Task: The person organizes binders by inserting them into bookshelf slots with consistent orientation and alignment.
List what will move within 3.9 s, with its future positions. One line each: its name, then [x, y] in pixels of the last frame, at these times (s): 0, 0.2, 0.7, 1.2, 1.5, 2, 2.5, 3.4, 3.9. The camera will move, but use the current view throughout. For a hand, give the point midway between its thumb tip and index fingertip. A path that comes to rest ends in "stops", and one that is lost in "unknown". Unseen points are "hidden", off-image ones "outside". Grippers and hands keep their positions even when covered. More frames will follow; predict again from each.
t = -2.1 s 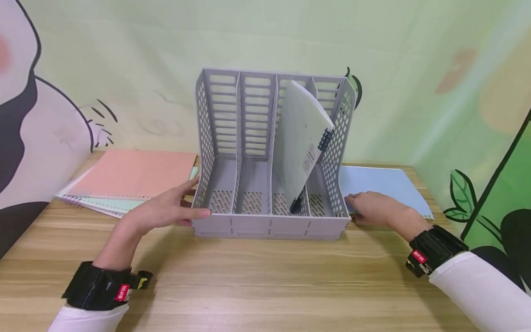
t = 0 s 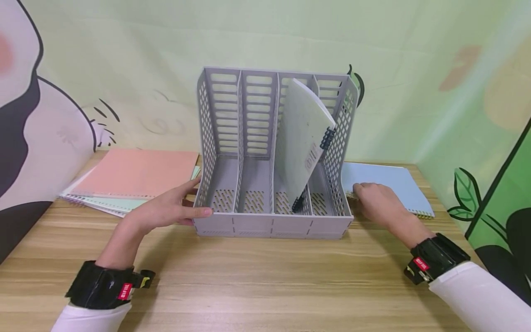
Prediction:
blue spiral notebook bundle: [389, 184] [389, 184] [393, 183] [394, 182] [395, 182] [400, 178] [368, 159] [369, 148] [371, 142]
right hand: [350, 196] [350, 194] [351, 187] [355, 188] [357, 185] [360, 180] [365, 173] [368, 166] [372, 161]

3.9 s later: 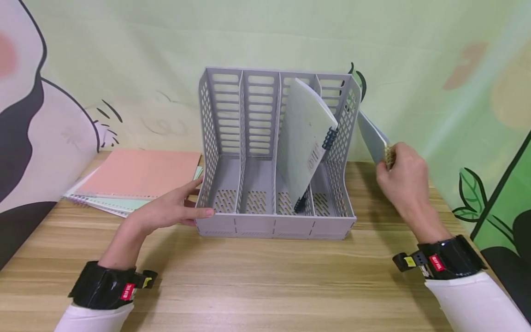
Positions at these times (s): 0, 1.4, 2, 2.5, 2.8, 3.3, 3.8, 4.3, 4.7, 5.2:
right hand: [375, 161] [387, 150] [391, 149] [391, 149] [390, 150] [389, 153] [391, 156] stops

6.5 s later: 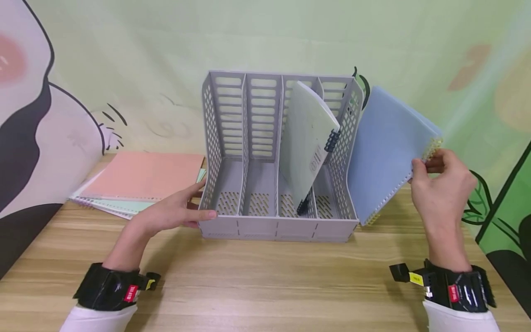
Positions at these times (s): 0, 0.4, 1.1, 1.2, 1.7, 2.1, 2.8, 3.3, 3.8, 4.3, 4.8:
blue spiral notebook bundle: [388, 151] [390, 150] [394, 146] [396, 146] [399, 144] [402, 145] [409, 146] [417, 144] [425, 142] [436, 142] [443, 140]
right hand: [407, 158] [409, 156] [414, 154] [415, 154] [420, 153] [424, 152] [433, 155] [445, 155] [457, 155] [472, 155] [493, 156]

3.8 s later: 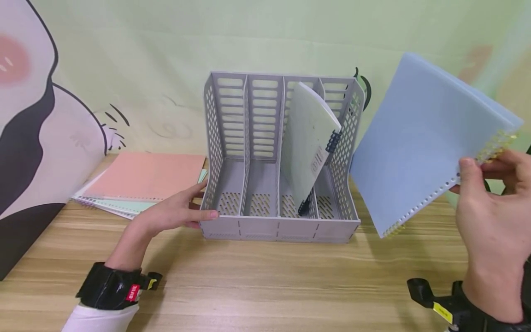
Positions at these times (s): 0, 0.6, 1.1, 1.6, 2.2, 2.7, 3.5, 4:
blue spiral notebook bundle: [426, 143] [438, 142] [445, 140] [440, 135] [419, 129] [409, 121] [388, 114] [375, 114]
right hand: [458, 155] [474, 155] [495, 157] [485, 150] [454, 144] [440, 136] [412, 124] [398, 122]

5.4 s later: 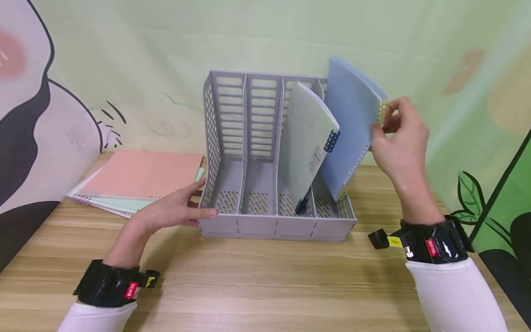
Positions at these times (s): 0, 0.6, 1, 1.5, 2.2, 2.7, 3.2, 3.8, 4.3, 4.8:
blue spiral notebook bundle: [352, 127] [353, 130] [355, 130] [349, 141] [347, 144] [347, 148] stops
right hand: [370, 127] [367, 130] [369, 133] [363, 141] [356, 147] [355, 154] [355, 152] [359, 152] [352, 153] [349, 163]

